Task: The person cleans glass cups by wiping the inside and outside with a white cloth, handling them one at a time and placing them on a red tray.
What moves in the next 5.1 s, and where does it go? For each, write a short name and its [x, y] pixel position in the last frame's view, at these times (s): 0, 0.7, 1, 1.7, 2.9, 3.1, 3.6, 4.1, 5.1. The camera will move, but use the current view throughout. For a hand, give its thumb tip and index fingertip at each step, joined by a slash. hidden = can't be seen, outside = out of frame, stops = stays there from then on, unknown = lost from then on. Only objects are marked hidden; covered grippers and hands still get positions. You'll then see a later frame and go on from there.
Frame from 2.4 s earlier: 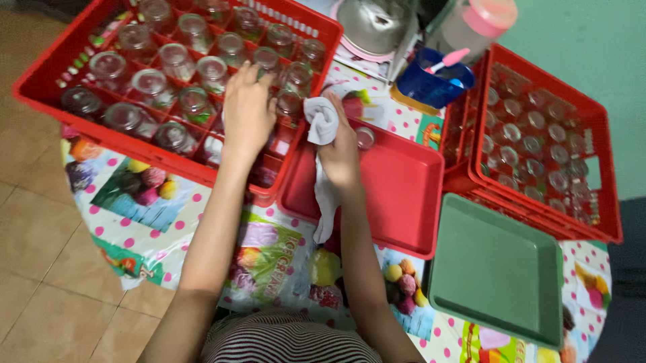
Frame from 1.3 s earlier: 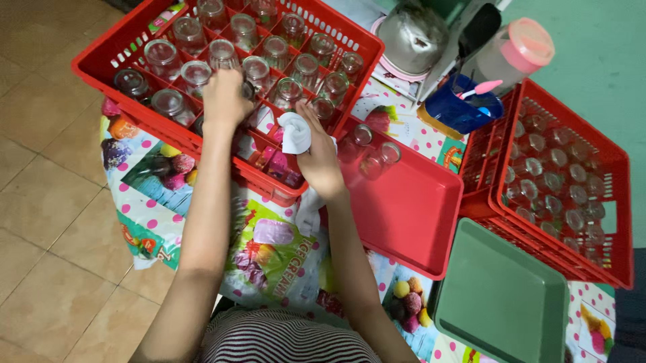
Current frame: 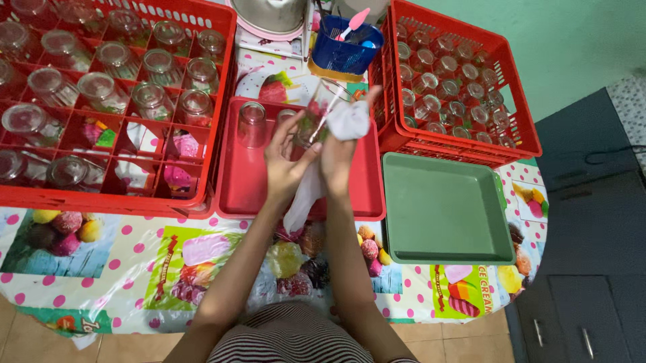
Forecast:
white cloth: [341, 129] [312, 140] [327, 113] [329, 144] [329, 141] [352, 122] [337, 124] [345, 131] [346, 132]
flower-print drinking glass: [321, 111] [317, 100] [318, 112] [323, 110] [316, 127] [322, 139] [322, 151] [332, 149] [325, 153]
left hand: [318, 147]/[300, 114] [310, 145]/[296, 114] [313, 150]/[303, 123] [320, 150]/[304, 115] [315, 154]/[301, 130] [323, 159]/[314, 135] [298, 142]/[323, 147] [316, 160]/[328, 153] [302, 139]/[329, 152]
right hand: [339, 114]/[376, 97] [338, 161]/[334, 135] [314, 128]/[349, 102] [327, 165]/[321, 140] [334, 153]/[329, 140] [355, 132]/[361, 113] [341, 134]/[335, 117] [348, 137]/[340, 116] [353, 134]/[341, 117]

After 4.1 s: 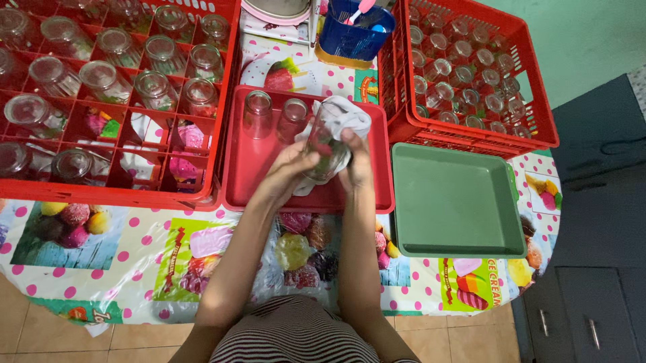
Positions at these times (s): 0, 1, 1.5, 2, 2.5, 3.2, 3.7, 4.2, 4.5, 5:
white cloth: [343, 123] [344, 125] [339, 137] [344, 124] [351, 124] [338, 153] [350, 141] [337, 146] [366, 114] [322, 135]
flower-print drinking glass: [329, 144] [322, 148] [322, 138] [323, 155] [332, 150] [321, 122] [323, 128] [313, 121] [328, 139] [318, 110]
left hand: [313, 155]/[326, 147] [298, 133]/[327, 146] [328, 156]/[303, 130] [302, 144]/[315, 146] [315, 158]/[321, 140] [311, 153]/[301, 129] [319, 160]/[306, 139] [309, 152]/[295, 136] [316, 164]/[311, 147] [306, 137]/[301, 111]
right hand: [346, 130]/[337, 107] [351, 126]/[338, 109] [342, 125]/[338, 109] [335, 134]/[335, 105] [343, 138]/[341, 112] [332, 155]/[321, 145] [345, 151]/[347, 132] [325, 148]/[312, 145] [359, 129]/[363, 110] [308, 142]/[343, 111]

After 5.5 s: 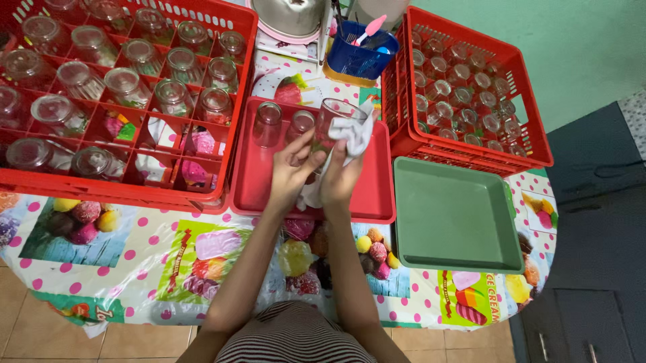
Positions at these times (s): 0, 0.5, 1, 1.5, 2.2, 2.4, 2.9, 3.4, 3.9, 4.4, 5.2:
white cloth: [349, 135] [358, 123] [341, 155] [374, 129] [334, 166] [317, 178] [319, 179] [321, 184] [314, 173] [321, 187] [316, 178]
flower-print drinking glass: [335, 128] [330, 134] [319, 129] [334, 159] [312, 139] [315, 143] [322, 150] [319, 146] [312, 149] [322, 153] [319, 148]
left hand: [322, 154]/[316, 127] [318, 156]/[315, 134] [330, 152]/[313, 129] [335, 183]/[333, 160] [310, 141]/[271, 107] [310, 141]/[272, 111] [320, 142]/[310, 123] [305, 139]/[309, 129] [312, 142]/[297, 127] [311, 149]/[307, 132] [319, 139]/[304, 122]
right hand: [342, 141]/[364, 117] [347, 133]/[357, 114] [327, 165]/[332, 146] [378, 144]/[382, 119] [330, 165]/[327, 157] [305, 186]/[306, 168] [293, 189]/[295, 180] [378, 181]/[323, 151] [278, 198]/[290, 179] [374, 186]/[324, 153] [295, 173]/[300, 153]

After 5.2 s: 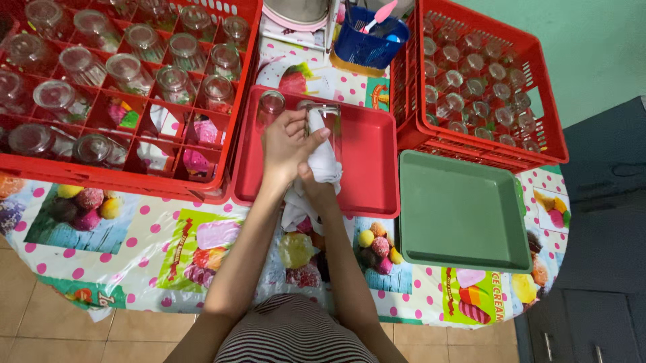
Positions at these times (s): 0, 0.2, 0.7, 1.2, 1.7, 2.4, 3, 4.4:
white cloth: [321, 171] [324, 175] [328, 188] [348, 178] [372, 167] [382, 150] [348, 163] [340, 168]
flower-print drinking glass: [324, 141] [329, 145] [335, 141] [322, 146] [323, 170] [326, 156] [320, 134] [315, 131]
left hand: [324, 131]/[310, 114] [327, 136]/[314, 118] [316, 138]/[322, 115] [294, 154]/[301, 110] [301, 172]/[313, 140] [333, 164]/[319, 141] [329, 149]/[315, 116] [300, 133]/[304, 94]
right hand: [299, 166]/[305, 145] [303, 172]/[313, 140] [357, 181]/[334, 149] [337, 177]/[334, 156] [349, 180]/[357, 160] [350, 131]/[358, 134] [339, 161]/[321, 150] [326, 170]/[314, 183]

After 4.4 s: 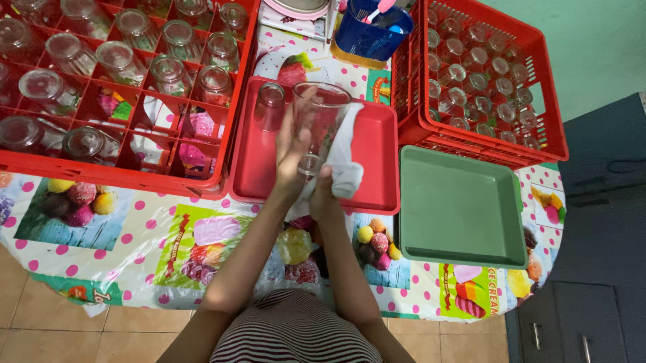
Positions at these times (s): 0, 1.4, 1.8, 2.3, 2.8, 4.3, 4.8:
white cloth: [342, 163] [335, 175] [341, 177] [349, 164] [337, 177] [356, 157] [341, 170]
left hand: [306, 131]/[309, 88] [322, 141]/[309, 111] [340, 152]/[316, 114] [330, 156]/[324, 123] [322, 140]/[312, 103] [314, 152]/[312, 120] [333, 151]/[294, 112]
right hand: [328, 166]/[314, 178] [317, 180]/[318, 164] [323, 179]/[325, 152] [337, 161]/[318, 145] [320, 171]/[327, 137] [347, 162]/[324, 142] [330, 171]/[316, 151]

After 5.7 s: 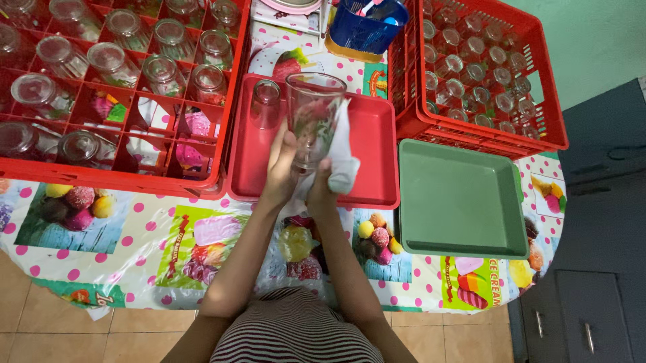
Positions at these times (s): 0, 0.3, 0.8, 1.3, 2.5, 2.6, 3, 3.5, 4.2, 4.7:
white cloth: [341, 161] [337, 169] [358, 151] [300, 186] [312, 177] [311, 175] [315, 196] [313, 198] stops
flower-print drinking glass: [313, 121] [317, 121] [312, 137] [308, 136] [319, 139] [317, 138] [315, 144] [319, 150] [322, 150] [318, 144]
left hand: [289, 133]/[305, 107] [307, 144]/[304, 109] [316, 160]/[307, 118] [306, 134]/[265, 95] [313, 141]/[289, 101] [312, 139]/[287, 102] [300, 141]/[305, 105] [301, 146]/[307, 112] [323, 169]/[307, 113] [308, 161]/[319, 120]
right hand: [331, 161]/[320, 159] [325, 167]/[307, 155] [358, 142]/[355, 131] [286, 185]/[287, 164] [288, 178]/[298, 144] [284, 178]/[296, 146] [363, 177]/[324, 151] [289, 196]/[299, 169] [304, 209]/[308, 175] [354, 180]/[320, 165]

